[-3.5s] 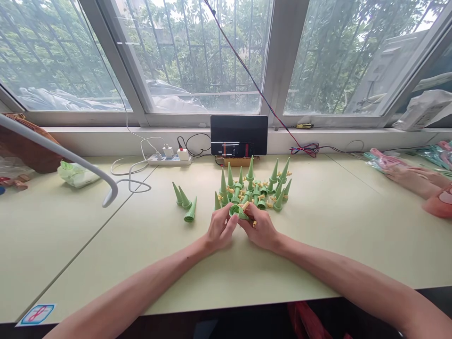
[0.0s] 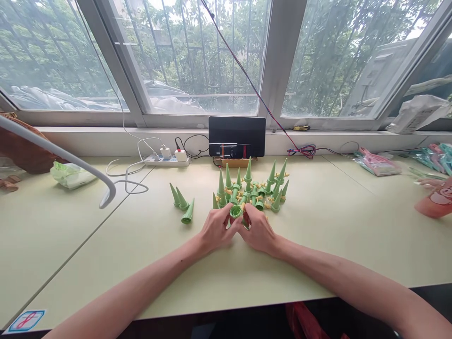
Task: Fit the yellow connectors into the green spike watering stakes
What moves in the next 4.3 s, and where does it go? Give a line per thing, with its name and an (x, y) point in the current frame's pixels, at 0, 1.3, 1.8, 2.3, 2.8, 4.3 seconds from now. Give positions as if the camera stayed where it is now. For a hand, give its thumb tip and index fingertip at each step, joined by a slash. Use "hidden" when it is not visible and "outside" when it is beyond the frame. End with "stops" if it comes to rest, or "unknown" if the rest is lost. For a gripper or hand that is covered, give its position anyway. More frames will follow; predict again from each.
right hand: (237, 220)/(248, 222) (238, 222)/(249, 224) (238, 218)/(246, 217) (242, 216)/(249, 219) (240, 216)/(251, 215) (251, 224)/(254, 222)

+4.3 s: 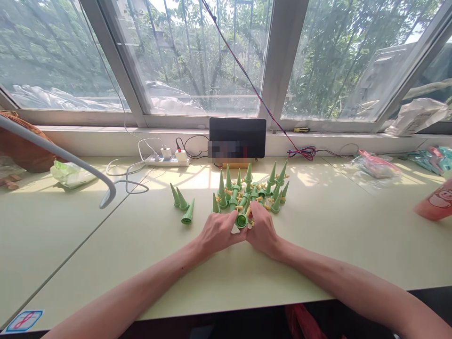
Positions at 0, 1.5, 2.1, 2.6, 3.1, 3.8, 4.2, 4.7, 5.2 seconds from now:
green watering spike: (242, 219) (235, 212) (241, 214) (237, 209) (237, 208) (237, 205) (239, 206) stops
left hand: (243, 224)/(234, 229) (238, 218)/(238, 212) (233, 218)/(237, 215) (234, 214)/(232, 226) (235, 215)/(237, 220) (238, 218)/(232, 222) (240, 219)/(234, 220) (241, 218)/(240, 215) (240, 217)/(241, 214)
right hand: (251, 225)/(254, 223) (245, 214)/(240, 210) (252, 212)/(248, 212) (250, 212)/(244, 212) (251, 211)/(243, 212) (247, 210)/(244, 214) (249, 209)/(246, 214) stops

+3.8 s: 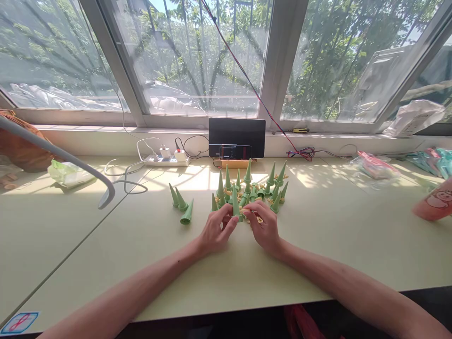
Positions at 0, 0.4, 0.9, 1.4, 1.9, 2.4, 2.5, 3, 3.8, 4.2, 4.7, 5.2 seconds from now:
green watering spike: (236, 205) (238, 206) (239, 208) (239, 208) (241, 209) (242, 212) (243, 214) (242, 221) (242, 219) (241, 220) (241, 214) (241, 211)
left hand: (237, 218)/(231, 222) (239, 220)/(234, 221) (240, 218)/(239, 215) (239, 218)/(240, 214) (239, 217)/(241, 213) (238, 218)/(243, 209) (237, 217)/(243, 209) (227, 217)/(242, 211) (234, 211)/(232, 221) (239, 215)/(232, 224) (239, 217)/(233, 224) (237, 216)/(238, 224)
right hand: (247, 210)/(243, 214) (248, 209)/(245, 215) (248, 209)/(247, 215) (249, 208)/(246, 214) (249, 208)/(247, 215) (248, 209)/(248, 216) (248, 209)/(248, 217) (246, 211)/(247, 218) (251, 206)/(249, 214) (249, 209)/(249, 218) (249, 210)/(251, 220) (249, 210)/(249, 221)

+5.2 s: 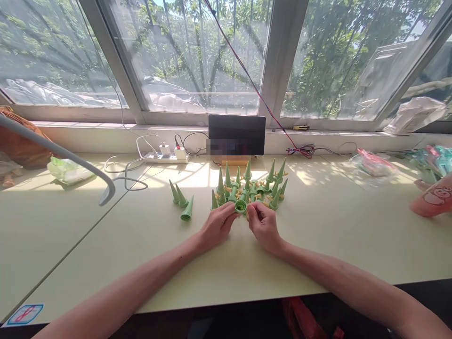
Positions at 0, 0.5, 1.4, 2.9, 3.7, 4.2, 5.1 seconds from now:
green watering spike: (241, 207) (242, 210) (241, 216) (237, 221) stops
right hand: (249, 207)/(249, 218) (248, 206)/(250, 219) (247, 205)/(248, 215) (244, 209)/(243, 211) (246, 208)/(244, 211) (246, 209)/(244, 211) (254, 207)/(247, 205)

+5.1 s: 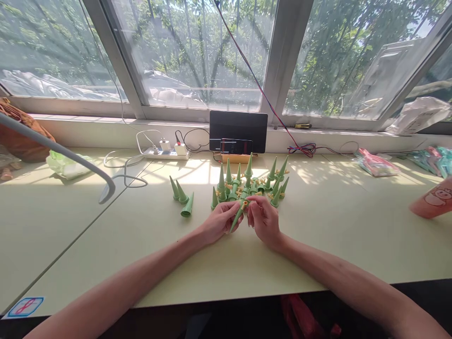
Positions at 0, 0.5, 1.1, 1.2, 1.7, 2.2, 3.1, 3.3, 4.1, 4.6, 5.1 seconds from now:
green watering spike: (237, 216) (237, 212) (238, 216) (238, 219) (233, 227) (233, 228) (229, 238) (229, 239) (229, 237) (228, 234) (227, 231)
yellow connector: (246, 203) (245, 205) (244, 208) (245, 211) (239, 219) (238, 220) (235, 226) (235, 226) (234, 225) (234, 220) (233, 216)
left hand: (242, 203)/(244, 216) (243, 203)/(239, 213) (242, 207)/(235, 205) (242, 209)/(236, 208) (236, 213)/(226, 217) (238, 212)/(229, 215) (235, 204)/(230, 212) (235, 204)/(229, 213) (233, 206)/(229, 215) (231, 202)/(230, 211) (231, 200)/(229, 208)
right hand: (254, 204)/(247, 203) (248, 204)/(246, 205) (250, 201)/(249, 204) (254, 198)/(253, 201) (253, 199)/(258, 210) (249, 202)/(254, 211) (244, 212)/(244, 218) (246, 212)/(247, 220) (244, 208)/(244, 211) (243, 209)/(243, 211) (243, 211)/(242, 215)

